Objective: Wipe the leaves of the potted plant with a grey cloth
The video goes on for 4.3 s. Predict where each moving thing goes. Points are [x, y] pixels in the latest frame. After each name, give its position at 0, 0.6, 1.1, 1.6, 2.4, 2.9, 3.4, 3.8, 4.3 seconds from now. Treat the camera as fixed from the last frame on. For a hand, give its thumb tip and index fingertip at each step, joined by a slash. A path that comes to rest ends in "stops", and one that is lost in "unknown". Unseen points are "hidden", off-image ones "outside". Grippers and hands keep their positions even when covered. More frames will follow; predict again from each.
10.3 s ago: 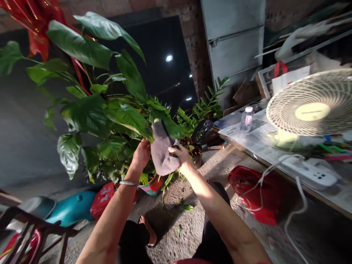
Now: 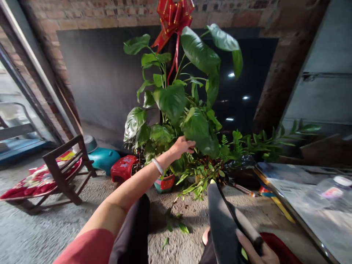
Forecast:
grey cloth with yellow underside: hidden hidden [170, 96] [168, 81] [163, 88] [148, 123] [153, 127] [142, 183] [150, 131]
left hand: [193, 142]/[192, 139] [158, 110]/[155, 111] [161, 116]/[160, 116] [161, 120]/[157, 122] [131, 132]/[130, 130] unknown

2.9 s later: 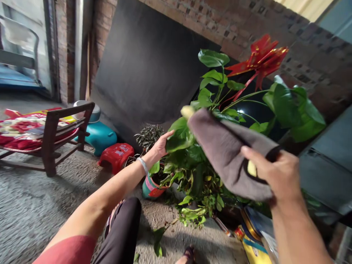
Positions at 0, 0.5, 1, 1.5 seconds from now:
grey cloth with yellow underside: [231, 154] [232, 160] [186, 209] [202, 150]
right hand: [236, 148]/[237, 147] [238, 155]/[237, 153] [196, 194]/[190, 192] [206, 157]/[205, 157]

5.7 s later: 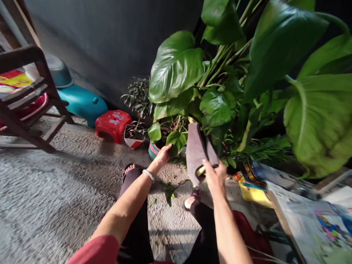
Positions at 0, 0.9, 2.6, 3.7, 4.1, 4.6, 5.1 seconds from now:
grey cloth with yellow underside: [197, 153] [208, 154] [171, 145] [169, 139] [157, 174] [184, 173] [216, 200]
right hand: [203, 161]/[202, 160] [213, 153]/[212, 153] [176, 143]/[174, 143] [177, 141]/[176, 141] [167, 172]/[165, 169] [172, 207]/[172, 187] [245, 214]/[235, 207]

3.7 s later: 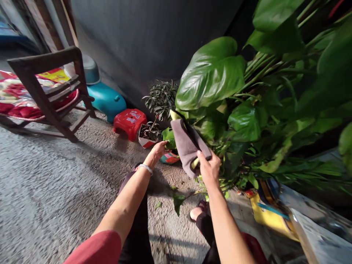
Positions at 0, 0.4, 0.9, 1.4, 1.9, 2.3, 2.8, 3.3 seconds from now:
grey cloth with yellow underside: [189, 147] [172, 181] [206, 189] [253, 236] outside outside outside outside
right hand: [198, 151]/[196, 150] [182, 181]/[180, 178] [189, 224]/[192, 203] [281, 255]/[265, 241] outside/[341, 190] [301, 202]/[282, 196] [295, 199]/[279, 197] [295, 197]/[274, 189]

